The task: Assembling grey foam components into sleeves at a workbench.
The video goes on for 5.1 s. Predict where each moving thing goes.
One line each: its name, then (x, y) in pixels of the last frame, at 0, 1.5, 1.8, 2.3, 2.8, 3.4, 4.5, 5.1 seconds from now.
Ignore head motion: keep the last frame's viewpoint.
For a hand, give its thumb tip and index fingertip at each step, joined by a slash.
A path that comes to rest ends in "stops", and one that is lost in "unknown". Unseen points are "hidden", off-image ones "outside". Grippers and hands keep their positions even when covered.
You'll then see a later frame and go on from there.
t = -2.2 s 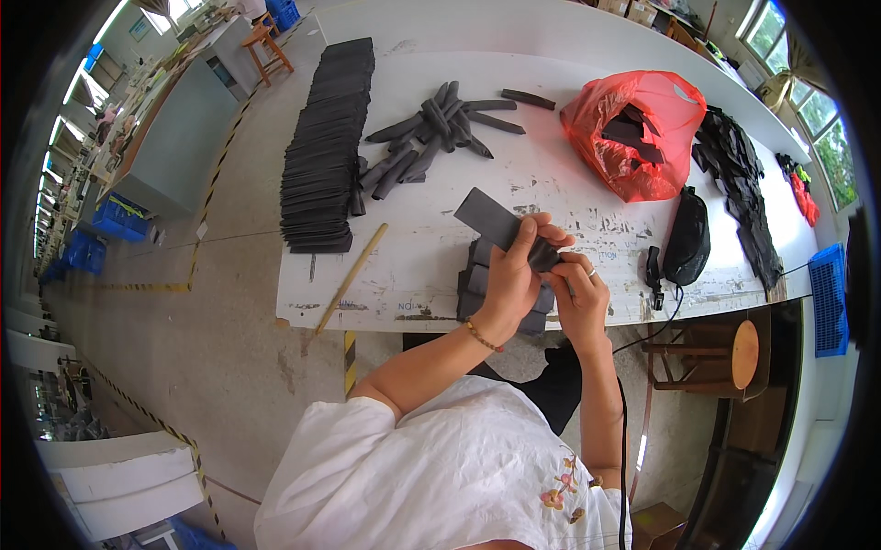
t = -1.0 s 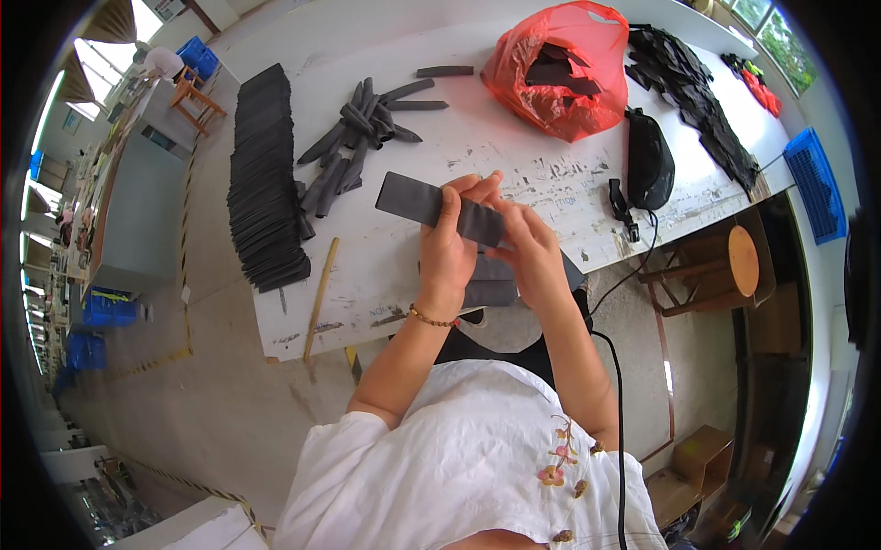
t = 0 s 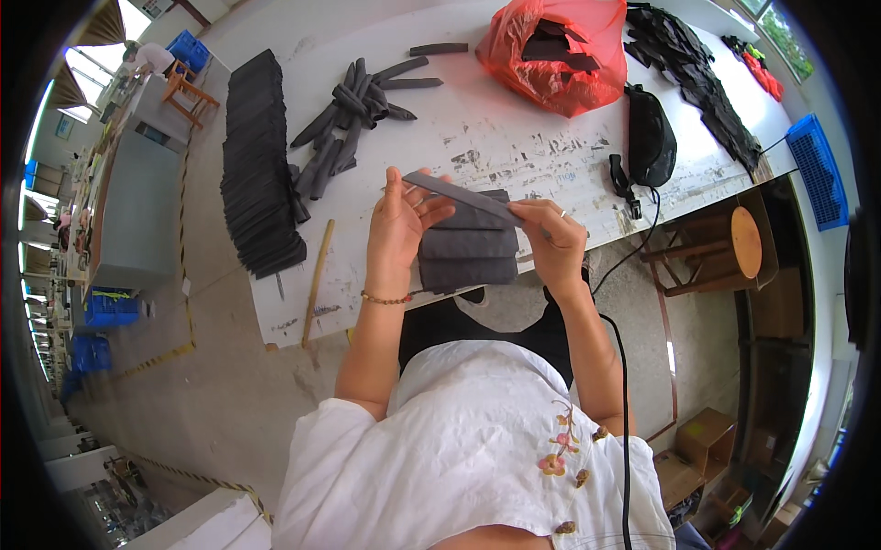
grey fabric sleeve: (468, 197) (461, 275) stops
grey fabric sleeve: hidden hidden hidden (331, 169) (388, 161) (425, 171) (412, 186) (430, 186)
flat grey foam strip: (556, 243) (556, 243) (540, 229) (547, 214) (477, 206) (469, 205) (462, 222) hidden
left hand: (391, 168)/(431, 174) (434, 256)/(423, 253) (332, 183)/(328, 184) (326, 168)/(318, 173) (386, 164)/(393, 167) (425, 166)/(430, 164) (446, 182)/(470, 177) (433, 165)/(452, 154)
right hand: (523, 216)/(516, 211) (508, 252)/(522, 254) (560, 237)/(568, 228) (564, 230)/(563, 218) (492, 231)/(508, 214) (486, 218)/(482, 197) (487, 239)/(490, 216) (496, 232)/(503, 228)

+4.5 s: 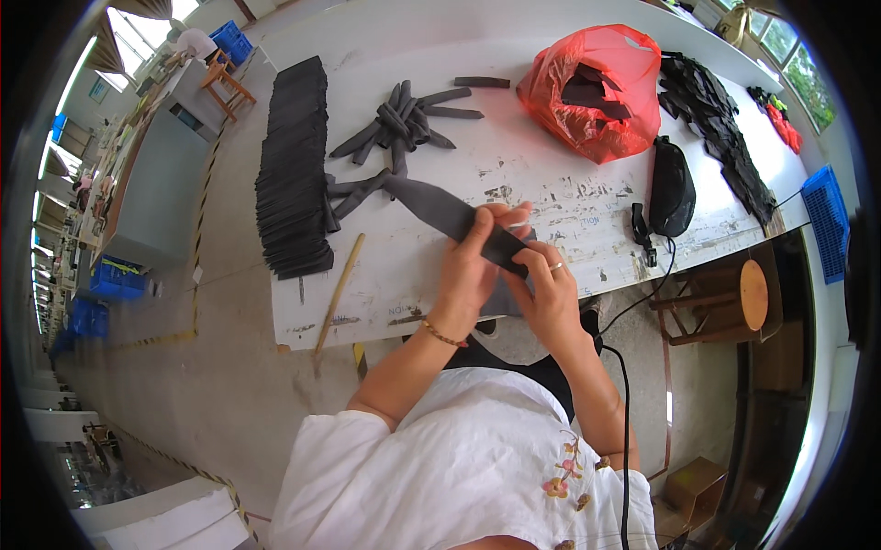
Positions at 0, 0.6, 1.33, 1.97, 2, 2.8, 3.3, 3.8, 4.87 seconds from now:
grey fabric sleeve: (449, 214) (466, 217) (462, 219) (474, 227) (474, 227) (497, 232) (492, 237) (498, 244) (498, 244)
left hand: (482, 215)/(505, 213) (472, 198)/(490, 190) (466, 196)/(486, 189) (436, 193)/(454, 184) (437, 192)/(455, 183) (449, 221)/(456, 216) (446, 221)/(446, 225) (355, 193)/(352, 189) (351, 208)/(349, 203)
right hand: (512, 272)/(519, 252) (521, 267)/(529, 263) (513, 261)/(522, 252) (523, 236)/(523, 237) (521, 238)/(521, 237) (553, 245)/(548, 230) (537, 232)/(537, 234) (610, 179)/(613, 180) (595, 136)/(591, 106)

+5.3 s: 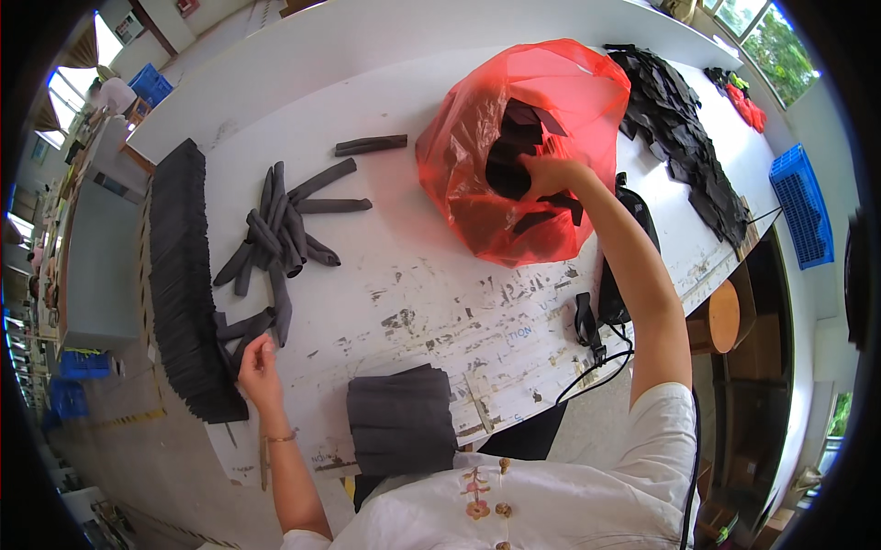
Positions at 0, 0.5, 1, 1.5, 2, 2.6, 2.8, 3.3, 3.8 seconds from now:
red plastic bag: (524, 148) (520, 169) (516, 174) (513, 174) (525, 172) (516, 179) (495, 185) stops
bunch of dark foam strips: (515, 165) (506, 178) (499, 186) (505, 179) (509, 202) (527, 197) (586, 224) (541, 320) (535, 343)
left hand: (264, 344)/(263, 338) (276, 344)/(277, 337) (416, 260)/(428, 275) (468, 203)/(479, 204) (452, 198)/(479, 192) (470, 208)/(480, 207) (455, 226)/(464, 221) (447, 230)/(457, 226) (426, 214)/(434, 220)
right hand: (522, 210)/(510, 156) (525, 218)/(512, 172) (514, 226)/(504, 176) (504, 222)/(502, 181) (500, 225)/(509, 170) (535, 229)/(525, 212) (582, 255)/(571, 230) (511, 368)/(571, 315) (535, 349)/(576, 315)

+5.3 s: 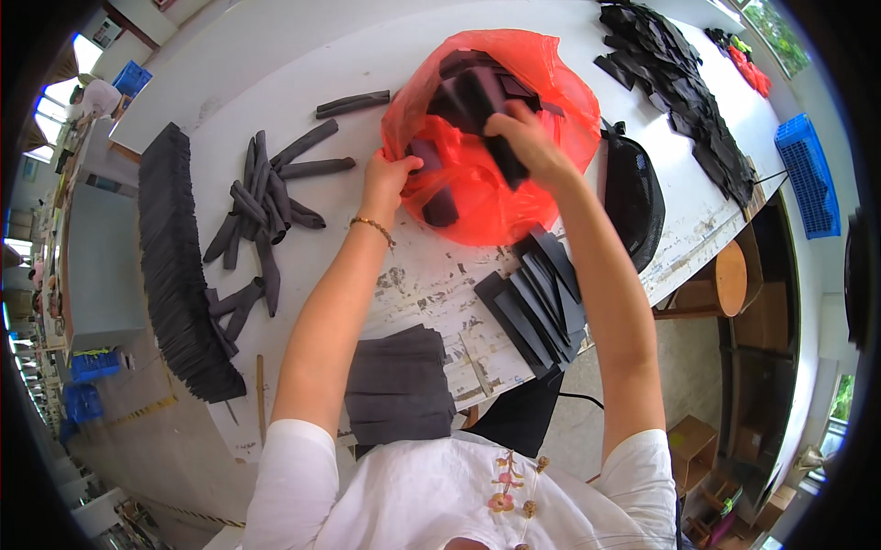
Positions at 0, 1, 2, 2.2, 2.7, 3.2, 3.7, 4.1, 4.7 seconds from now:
red plastic bag: (489, 137) (494, 141) (484, 131) (483, 142) (479, 137) (479, 137) (487, 149) (460, 123) (453, 126)
bunch of dark foam strips: (487, 117) (470, 149) (539, 245) (569, 284) (548, 277) (563, 313) (567, 283) stops
bunch of dark foam strips: hidden hidden hidden hidden hidden hidden hidden (456, 85) (416, 94)
left hand: (413, 160)/(404, 149) (414, 153)/(422, 144) (395, 168)/(376, 151) (402, 156)/(349, 133) (559, 236)/(558, 202) (648, 237)/(613, 203) (601, 191)/(594, 191) (421, 96)/(421, 80) (401, 138)/(393, 114)
right hand: (477, 135)/(484, 127) (455, 155)/(451, 155) (554, 265)/(536, 236) (573, 310)/(569, 273) (573, 296)/(581, 267) (573, 287)/(582, 277) (569, 301)/(609, 253) (479, 135)/(473, 117) (436, 106)/(424, 81)

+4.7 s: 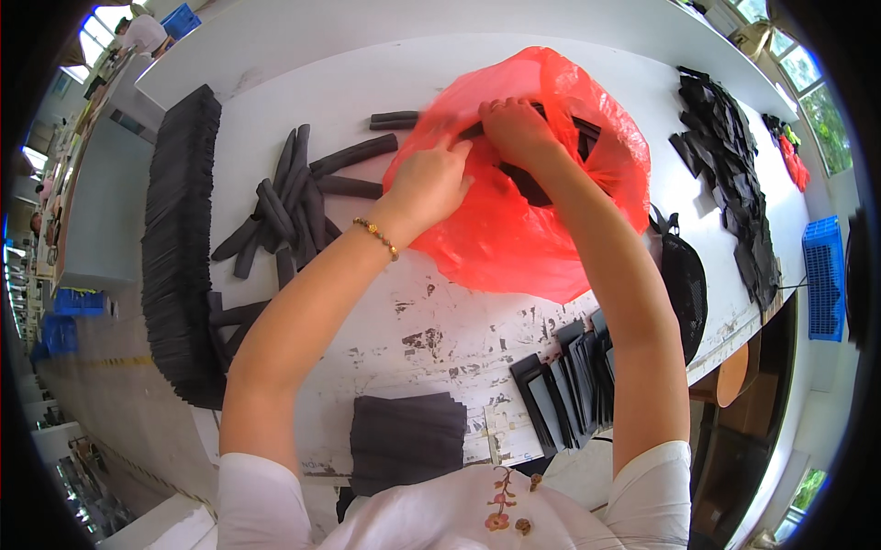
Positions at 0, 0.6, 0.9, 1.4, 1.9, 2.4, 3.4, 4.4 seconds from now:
red plastic bag: (520, 179) (515, 175) (520, 170) (491, 199) (524, 209) stops
bunch of dark foam strips: (485, 128) (496, 130) (510, 114) (579, 221) (504, 389) (511, 390) (514, 402) (514, 402)
grey fabric sleeve: (246, 333) (246, 333) (246, 333) (246, 333) (246, 333) (246, 333) (310, 365) (371, 422)
flat grey foam strip: hidden hidden hidden hidden hidden (538, 355) (541, 365) (427, 487)
left hand: (463, 180)/(459, 149) (449, 191)/(449, 179) (443, 186)/(433, 175) (469, 211)/(476, 182) (392, 327)/(396, 305) (244, 284)/(236, 274) (309, 368)/(317, 353) (379, 433)/(384, 404)
right hand: (502, 146)/(495, 114) (511, 126)/(499, 112) (527, 118)/(509, 101) (573, 240)/(594, 176) (522, 400)/(531, 372) (528, 409)/(550, 367) (579, 380)/(586, 368) (442, 496)/(441, 491)

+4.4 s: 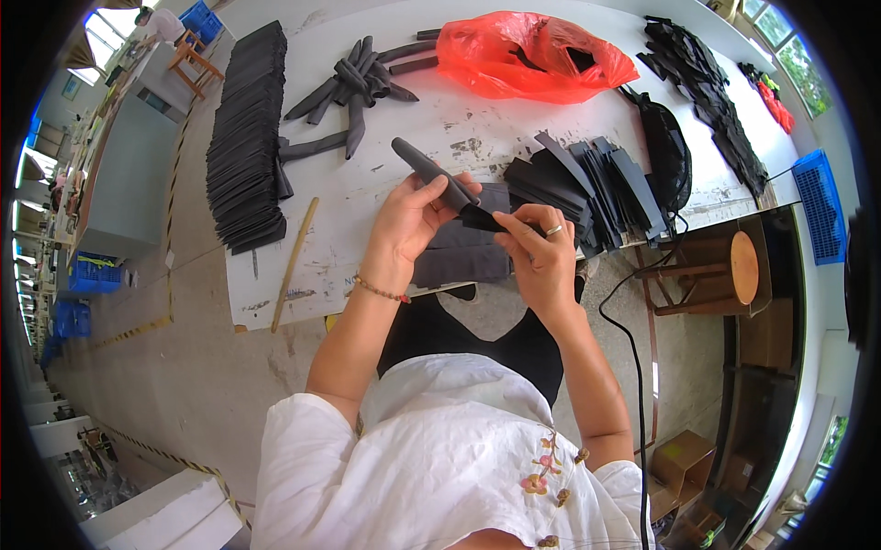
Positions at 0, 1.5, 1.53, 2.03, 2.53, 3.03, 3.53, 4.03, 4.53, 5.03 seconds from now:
grey fabric sleeve: (432, 175) (427, 203) (426, 205) (406, 195) (431, 202) (429, 205) (425, 208) (449, 220) (466, 188) (468, 210)
left hand: (440, 175)/(443, 164) (464, 204)/(444, 171) (462, 200)/(450, 171) (449, 188)/(466, 194) (435, 174)/(455, 170) (433, 187)/(453, 175) (421, 186)/(446, 173) (415, 189)/(430, 179) (410, 160)/(416, 154) (301, 144)/(299, 136)
right hand: (500, 243)/(500, 217) (480, 247)/(487, 208) (472, 252)/(483, 208) (490, 265)/(492, 240) (496, 251)/(499, 242) (492, 239)/(493, 233) (475, 240)/(484, 229) (510, 223)/(511, 225) (526, 176)/(519, 179) (536, 221)/(542, 214)

